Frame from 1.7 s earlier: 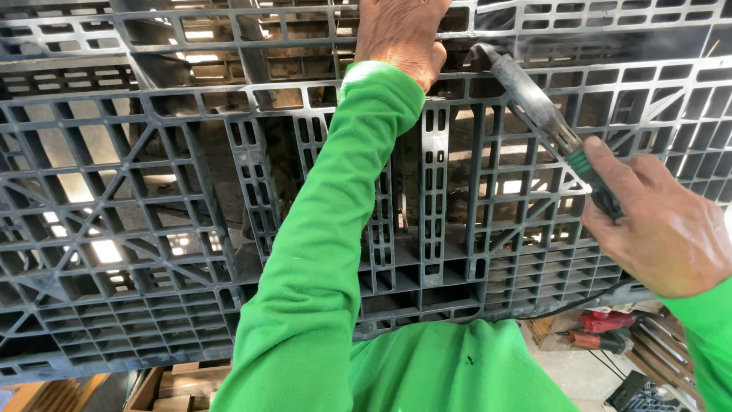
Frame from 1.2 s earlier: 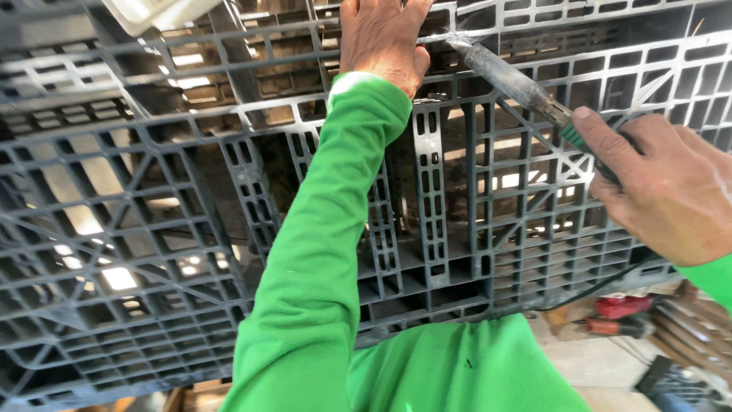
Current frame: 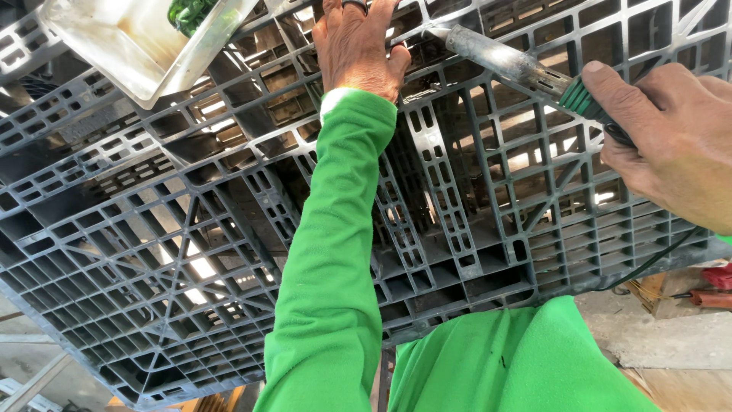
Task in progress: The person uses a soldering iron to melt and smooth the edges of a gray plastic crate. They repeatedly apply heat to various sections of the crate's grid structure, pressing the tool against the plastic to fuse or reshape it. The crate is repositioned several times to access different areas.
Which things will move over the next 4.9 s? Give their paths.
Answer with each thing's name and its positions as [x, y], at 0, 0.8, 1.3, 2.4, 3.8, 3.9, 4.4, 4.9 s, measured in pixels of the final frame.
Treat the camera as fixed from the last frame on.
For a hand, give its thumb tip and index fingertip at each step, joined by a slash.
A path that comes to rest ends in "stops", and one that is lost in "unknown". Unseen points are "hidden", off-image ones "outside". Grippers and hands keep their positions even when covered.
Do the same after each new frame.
soldering iron with green and black handle: [549, 84] [548, 85] [542, 79] [544, 74] [514, 120] [516, 117] [511, 128] [519, 110]
left hand: [397, 48]/outside [401, 48]/outside [404, 48]/[393, 5] [401, 46]/[394, 2] stops
right hand: [609, 150]/[595, 73] [609, 146]/[591, 73] [606, 136]/[574, 69] [619, 133]/[585, 65] [548, 175]/[532, 128] [549, 172]/[536, 124] [551, 184]/[539, 138] [558, 170]/[542, 122]

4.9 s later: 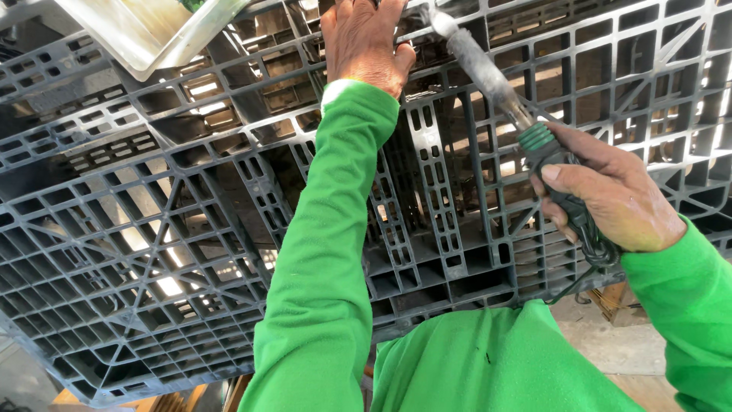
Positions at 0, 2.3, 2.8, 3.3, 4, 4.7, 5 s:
soldering iron with green and black handle: [518, 114] [549, 88] [602, 146] [589, 180] [594, 199] outside outside
gray plastic grid crate: [375, 169] [375, 169] [375, 169] [375, 169] [375, 169] [381, 157] [398, 196]
left hand: [406, 46]/outside [407, 34]/[404, 2] [424, 43]/outside unknown
right hand: [552, 173]/[538, 128] [613, 152]/[583, 90] [598, 217]/[616, 166] [583, 249]/[595, 202] [586, 269]/[598, 222] [690, 280]/[703, 258] outside

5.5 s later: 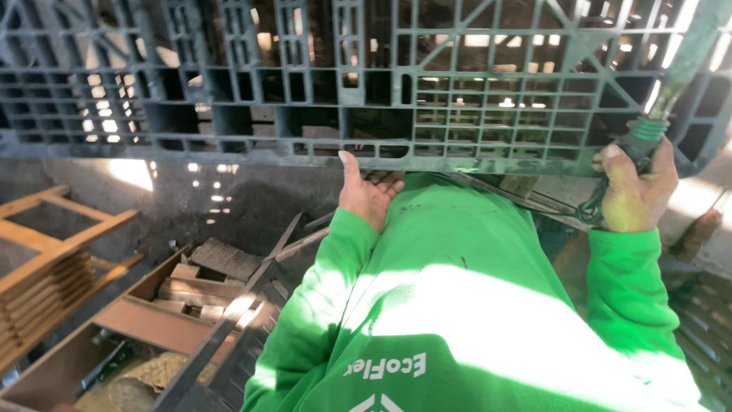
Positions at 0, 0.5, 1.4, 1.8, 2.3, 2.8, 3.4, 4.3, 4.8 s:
soldering iron with green and black handle: [657, 112] [592, 133] [583, 93] [579, 75] outside outside outside outside hidden
gray plastic grid crate: [332, 69] [338, 72] [284, 19] outside outside outside outside outside [389, 73]
left hand: [340, 158]/[377, 157] [257, 159]/[290, 148] [188, 131]/[217, 115] [171, 141]/[185, 127] [281, 47]/[218, 48] outside outside [707, 28]/outside [301, 208]/[310, 198]
right hand: [613, 157]/[628, 137] [581, 150]/[598, 124] [534, 147]/[546, 141] [564, 131]/[587, 99] [707, 140]/[731, 111] outside outside outside outside

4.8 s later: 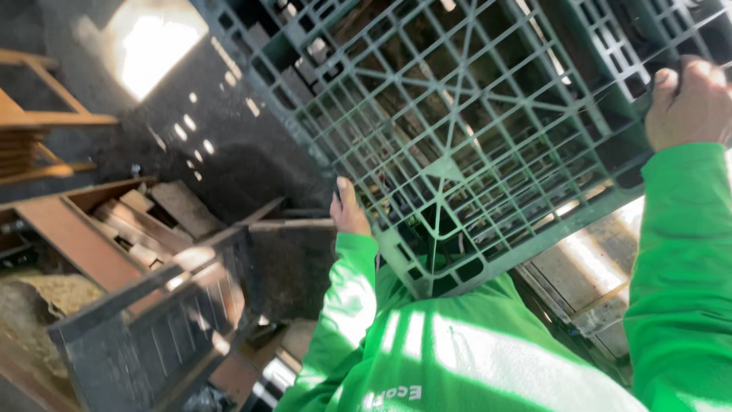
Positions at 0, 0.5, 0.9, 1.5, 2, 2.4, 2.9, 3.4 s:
gray plastic grid crate: [469, 103] [491, 73] [431, 21] outside outside outside outside outside
left hand: [347, 182]/[353, 177] [323, 133]/[333, 144] [230, 60]/[238, 77] outside/[140, 9] outside outside outside outside
right hand: [672, 90]/[685, 74] [659, 58]/[663, 46] [535, 105]/[548, 102] [412, 121]/[426, 113] [508, 31]/[534, 11] [507, 20]/[525, 57] [504, 31]/[524, 49] [500, 27]/[529, 35]

